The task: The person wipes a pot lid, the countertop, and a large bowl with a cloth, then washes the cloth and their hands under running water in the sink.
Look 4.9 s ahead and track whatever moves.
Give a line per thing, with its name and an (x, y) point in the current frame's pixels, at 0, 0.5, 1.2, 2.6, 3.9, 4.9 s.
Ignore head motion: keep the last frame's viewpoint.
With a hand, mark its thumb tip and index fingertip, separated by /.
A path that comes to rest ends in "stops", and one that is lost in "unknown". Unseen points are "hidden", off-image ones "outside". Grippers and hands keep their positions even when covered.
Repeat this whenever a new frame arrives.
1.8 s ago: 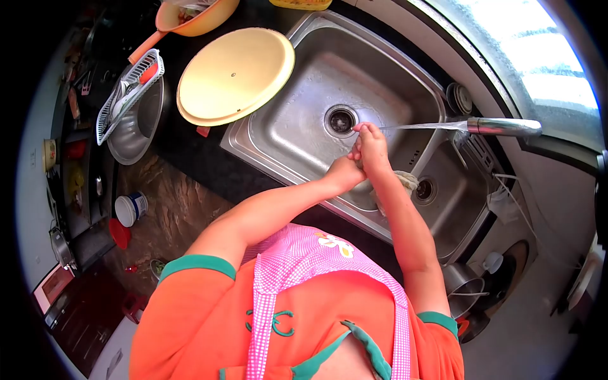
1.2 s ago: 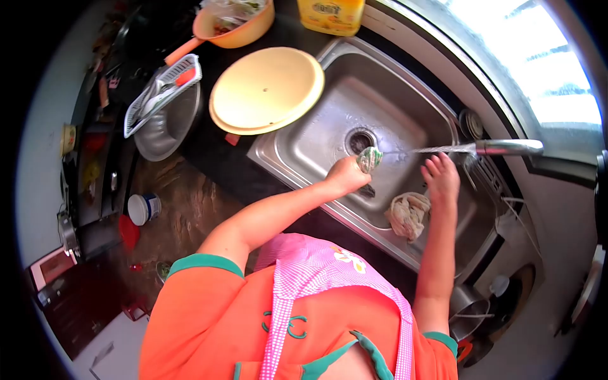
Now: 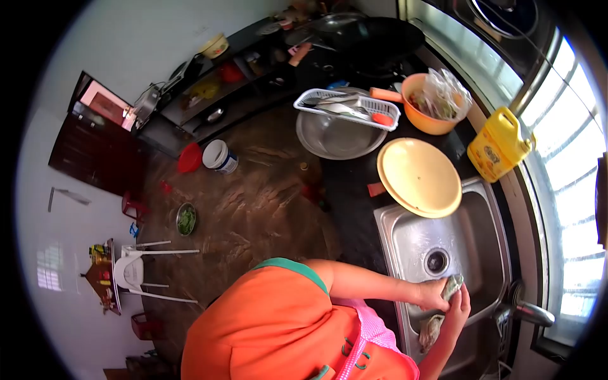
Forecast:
yellow enamel pot lid: (419, 178) (419, 178) (419, 178) (448, 246) (441, 266) (434, 260)
green and white striped cloth: (451, 287) (440, 293) (479, 310) (453, 228) (469, 288) (484, 264)
left hand: (453, 306)/(452, 282) (441, 291)/(444, 285) (404, 263)/(411, 259) (416, 268)/(426, 247) (405, 274)/(427, 252) (411, 248)/(427, 229)
right hand: (459, 291)/(460, 281) (447, 299)/(445, 291) (508, 318)/(508, 300) (424, 257)/(438, 233) (497, 277)/(499, 282) (498, 260)/(503, 262)

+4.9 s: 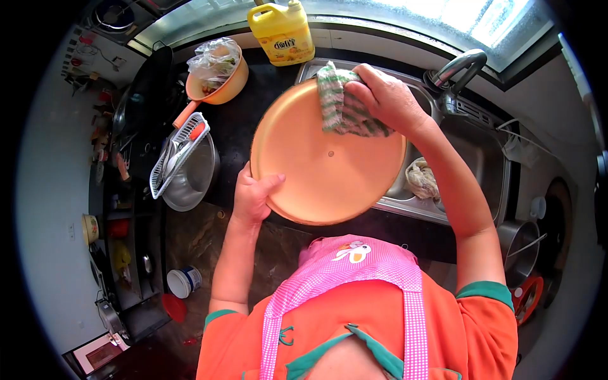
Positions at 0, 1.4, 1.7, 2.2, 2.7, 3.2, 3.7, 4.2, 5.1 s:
yellow enamel pot lid: (329, 152) (322, 130) (319, 128) (324, 122) (315, 103) (307, 115) (312, 119) (307, 115) (333, 131)
green and white striped cloth: (347, 104) (327, 142) (362, 107) (306, 140) (352, 119) (328, 157) (385, 108) (386, 92) (417, 72)
left hand: (282, 176)/(278, 149) (284, 166)/(278, 139) (290, 164)/(284, 140) (265, 145)/(278, 132) (265, 135)/(272, 123) (257, 143)/(266, 133) (261, 145)/(270, 136) (324, 172)/(332, 153) (289, 137)/(298, 135)
right hand: (348, 87)/(362, 81) (299, 175)/(286, 145) (349, 124)/(348, 97) (284, 171)/(279, 141) (348, 136)/(341, 112) (337, 181)/(320, 162) (382, 102)/(373, 99) (378, 92)/(372, 92) (416, 70)/(408, 69)

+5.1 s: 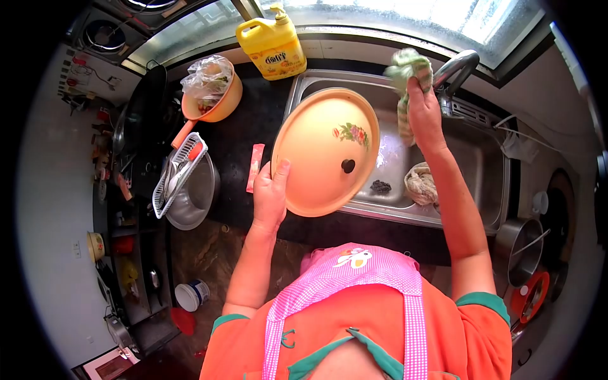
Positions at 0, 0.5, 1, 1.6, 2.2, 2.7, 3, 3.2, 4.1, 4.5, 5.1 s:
yellow enamel pot lid: (326, 152) (341, 164) (314, 143) (349, 143) (317, 144) (323, 149) (282, 167) (247, 191) (182, 312) (172, 336) (168, 349)
green and white striped cloth: (409, 81) (311, 121) (358, 136) (298, 120) (334, 146) (301, 135) (336, 115) (366, 130) (381, 194) (188, 355) (177, 303)
left hand: (284, 158)/(293, 155) (295, 163)/(289, 148) (262, 154)/(275, 146) (275, 149)/(297, 134) (253, 156)/(271, 146) (269, 165)/(289, 158) (226, 185)/(248, 173) (198, 216)/(215, 199) (180, 353)/(178, 334) (173, 364)/(172, 350) (173, 373)/(172, 363)
right hand: (407, 79)/(400, 79) (312, 140)/(308, 121) (365, 160)/(366, 138) (296, 145)/(298, 124) (347, 165)/(346, 139) (310, 162)/(303, 135) (343, 99)/(338, 96) (370, 112)/(364, 104) (377, 175)/(376, 173) (203, 355)/(191, 354) (184, 306)/(183, 304)

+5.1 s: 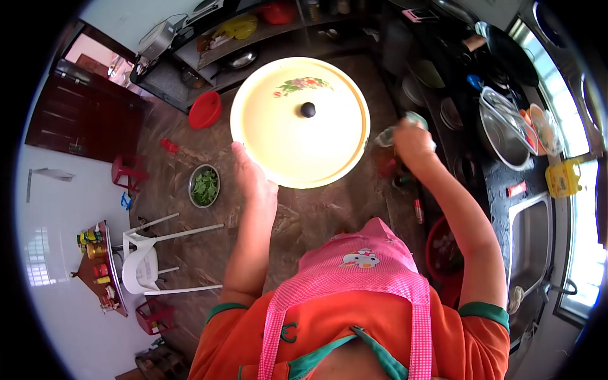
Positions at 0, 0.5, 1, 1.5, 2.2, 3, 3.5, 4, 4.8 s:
yellow enamel pot lid: (300, 123) (265, 56) (271, 41) (240, 18) (222, 2) (204, 4) (204, 2) outside outside
green and white striped cloth: (401, 131) (352, 73) (310, 17) outside outside outside (230, 0) outside outside
left hand: (232, 145)/(249, 134) (218, 80)/(230, 78) (230, 56)/(242, 55) (207, 25)/(215, 28) (206, 4)/(209, 9) (192, 5)/(194, 8) (191, 3)/(193, 5) outside outside
right hand: (404, 144)/(402, 141) (368, 69)/(355, 66) (310, 20)/(307, 20) outside/(289, 0) outside outside (235, 4)/(231, 4) outside outside

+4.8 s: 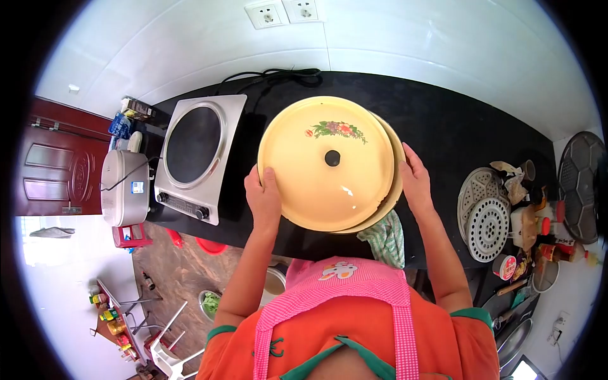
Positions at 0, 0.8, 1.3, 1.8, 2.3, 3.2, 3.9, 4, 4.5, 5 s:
yellow enamel pot lid: (326, 163) (337, 166) (340, 170) (265, 196) (247, 232) (246, 232) (245, 232) (246, 232) (252, 224) (264, 185)
green and white striped cloth: (385, 237) (385, 237) (385, 237) (385, 237) (385, 237) (330, 227) (314, 102) (368, 97) (309, 183) (326, 95)
large yellow enamel bowl: (366, 190) (351, 227) (329, 220) (308, 212) hidden hidden (283, 209) (284, 209) hidden hidden
left hand: (269, 170)/(268, 162) (284, 179)/(285, 170) (283, 178)/(286, 181) (212, 214)/(219, 210) (205, 257)/(210, 258) (210, 258)/(215, 260) (211, 261)/(215, 260) (212, 262)/(216, 262) (218, 260)/(222, 259) (228, 229)/(232, 228)
right hand: (401, 160)/(401, 146) (400, 159)/(398, 152) (398, 162)/(398, 156) (313, 169)/(317, 164) (286, 204)/(287, 196) (350, 248)/(335, 231) (319, 111)/(320, 96) (370, 103)/(375, 89) (327, 201)/(320, 184) (330, 101)/(329, 88)

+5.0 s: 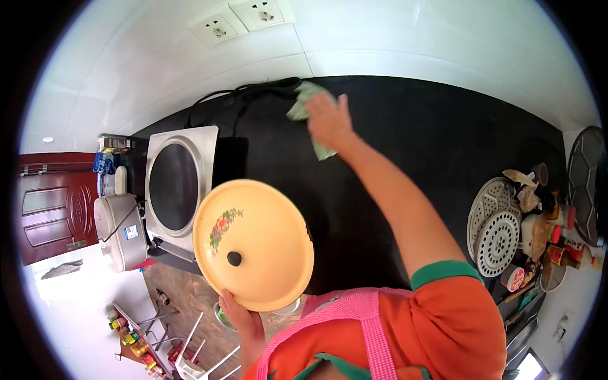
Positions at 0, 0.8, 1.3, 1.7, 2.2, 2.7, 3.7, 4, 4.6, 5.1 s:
yellow enamel pot lid: (253, 245) (254, 147) (272, 140) (278, 140) (268, 123) (271, 125) (269, 131) (269, 127) (250, 276) (275, 267)
green and white striped cloth: (312, 114) (350, 205) (395, 229) (411, 226) (352, 181) (336, 145) (329, 155) (330, 149) (336, 149) (374, 157)
large yellow enamel bowl: hidden (295, 176) (312, 166) (312, 168) (304, 156) (299, 156) (305, 171) (302, 166) (268, 129) (268, 129)
left hand: (226, 291)/(230, 286) (229, 195)/(233, 187) (267, 181)/(284, 180) (240, 199)/(233, 188) (232, 167)/(239, 164) (237, 170)/(243, 166) (260, 120)/(252, 104) (252, 111)/(249, 103) (235, 276)/(233, 270) (273, 269)/(270, 264)
right hand: (317, 118)/(315, 102) (354, 229)/(354, 211) (390, 253)/(395, 235) (397, 243)/(408, 230) (340, 178)/(343, 164) (332, 134)/(327, 128) (333, 129)/(324, 128) (334, 124)/(323, 125) (349, 117)/(333, 119) (397, 135)/(382, 132)

